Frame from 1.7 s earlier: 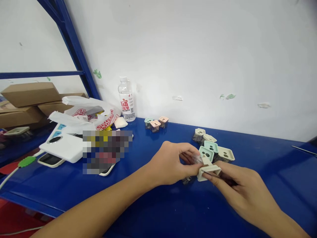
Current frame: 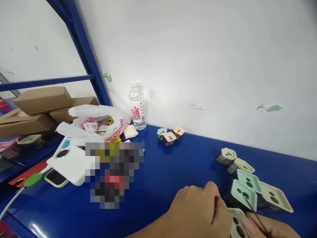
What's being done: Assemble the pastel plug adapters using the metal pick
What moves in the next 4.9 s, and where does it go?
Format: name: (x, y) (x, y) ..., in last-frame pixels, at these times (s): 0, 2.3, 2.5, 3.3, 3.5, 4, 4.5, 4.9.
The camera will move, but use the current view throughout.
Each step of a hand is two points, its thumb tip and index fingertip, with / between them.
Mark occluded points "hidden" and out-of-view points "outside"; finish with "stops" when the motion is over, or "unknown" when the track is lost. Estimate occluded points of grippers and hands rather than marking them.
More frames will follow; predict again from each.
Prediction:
metal pick: hidden hidden hidden hidden (240, 235) (249, 214) (248, 222) (247, 223)
cream plug adapter: (238, 223) (258, 195) stops
pink plug adapter: (169, 138) (219, 219) (221, 221) (215, 205) (214, 201) (214, 193) (214, 194) (215, 196)
left hand: (219, 203)/(217, 210) outside/(223, 210) outside/(223, 208) (245, 236)/(241, 212) outside/(235, 198) (220, 220)/(222, 184) (222, 225)/(220, 188) (223, 229)/(222, 191)

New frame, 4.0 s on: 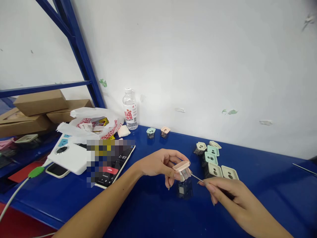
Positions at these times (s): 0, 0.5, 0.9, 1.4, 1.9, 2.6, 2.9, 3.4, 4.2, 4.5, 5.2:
metal pick: (204, 182) (203, 187) (203, 187) (203, 190) (204, 187) (202, 185) (201, 188) (201, 188) (203, 192) (202, 188) (200, 191)
pink plug adapter: (182, 169) (183, 171) (183, 172) (189, 177) (191, 175) (189, 177) (187, 177) (186, 175) (191, 176) (192, 173) (190, 180)
left hand: (182, 182)/(189, 164) (184, 185)/(188, 167) (184, 187)/(189, 169) (192, 197)/(192, 174) (197, 197)/(190, 174) (193, 197)/(189, 175) (191, 196)/(188, 174) (188, 194)/(187, 172) (194, 195)/(187, 171) (198, 189)/(186, 170) (194, 198)/(186, 175)
right hand: (207, 184)/(202, 194) (203, 189)/(206, 206) (203, 189)/(215, 210) (206, 188)/(204, 207) (210, 192)/(204, 195) (209, 188)/(204, 187) (208, 189)/(207, 196) (209, 191)/(204, 196) (206, 192)/(207, 210) (211, 195)/(202, 192) (208, 192)/(202, 195)

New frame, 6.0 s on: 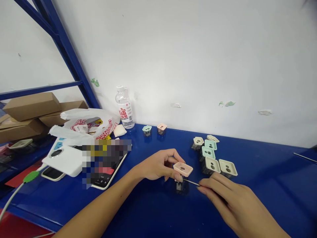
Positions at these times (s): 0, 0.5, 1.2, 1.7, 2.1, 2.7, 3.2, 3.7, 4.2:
metal pick: (195, 184) (194, 181) (194, 184) (194, 186) (198, 175) (209, 183) (220, 191) (219, 188) (213, 177)
pink plug adapter: (183, 170) (184, 169) (182, 169) (182, 171) (182, 168) (193, 187) (193, 178) (194, 181) (196, 181)
left hand: (185, 181)/(182, 165) (186, 177)/(181, 165) (183, 179)/(178, 164) (185, 178)/(184, 167) (185, 169)/(192, 153) (201, 194)/(197, 180) (192, 173)/(195, 171) (188, 175)/(178, 180) (176, 171)/(167, 186)
right hand: (204, 188)/(198, 189) (204, 186)/(197, 189) (201, 189)/(197, 192) (204, 188)/(200, 194) (212, 183)/(198, 176) (207, 192)/(194, 190) (201, 182)/(197, 167) (200, 179)/(198, 185) (198, 175)/(202, 198)

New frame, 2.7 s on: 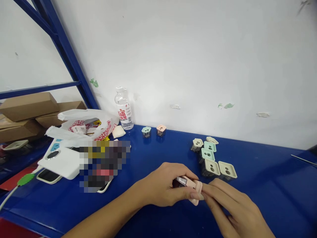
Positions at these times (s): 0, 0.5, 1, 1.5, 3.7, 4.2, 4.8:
metal pick: (209, 186) (220, 194) (219, 191) (213, 180) hidden hidden (197, 184)
pink plug adapter: (193, 190) (193, 181) (194, 184) (196, 183) (182, 185) stops
left hand: (201, 198)/(197, 183) (192, 176)/(195, 173) (188, 178)/(178, 183) (175, 173)/(166, 189) (165, 160)/(165, 172) (172, 164)/(170, 176) (175, 163)/(173, 166)
right hand: (207, 195)/(194, 193) (201, 185)/(197, 169) (200, 182)/(198, 188) (198, 178)/(202, 202) unknown

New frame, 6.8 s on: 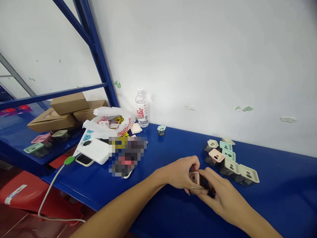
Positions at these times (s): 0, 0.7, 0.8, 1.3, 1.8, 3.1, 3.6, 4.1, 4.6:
metal pick: (201, 189) (204, 190) (205, 187) (204, 185) (205, 180) (207, 172) stops
pink plug adapter: (195, 178) (196, 180) (195, 177) (193, 174) (190, 159) (196, 163) stops
left hand: (208, 200)/(196, 172) (207, 200)/(197, 174) (205, 196)/(199, 172) (196, 188)/(198, 167) (190, 169)/(198, 153) (201, 165)/(205, 160) stops
right hand: (199, 187)/(193, 179) (199, 188)/(194, 182) (199, 184)/(194, 177) (195, 183)/(193, 172) (199, 181)/(200, 170) (214, 176)/(215, 190) (214, 174)/(217, 180) (213, 175)/(212, 178) (214, 176)/(206, 170)

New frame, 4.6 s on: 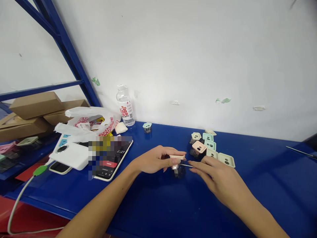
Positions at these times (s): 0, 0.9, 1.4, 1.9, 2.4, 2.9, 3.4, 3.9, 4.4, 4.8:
left hand: (181, 161)/(187, 156) (183, 163)/(185, 157) (184, 167)/(186, 156) (183, 156)/(186, 155) (183, 156)/(186, 156) (182, 155)/(186, 154) (183, 156)/(186, 154) (185, 161)/(187, 157) stops
right hand: (194, 168)/(189, 163) (194, 168)/(194, 172) (195, 169)/(197, 175) (196, 166)/(195, 173) (196, 166)/(195, 173) (197, 167)/(197, 173) (196, 167)/(202, 183) (193, 170)/(198, 179) stops

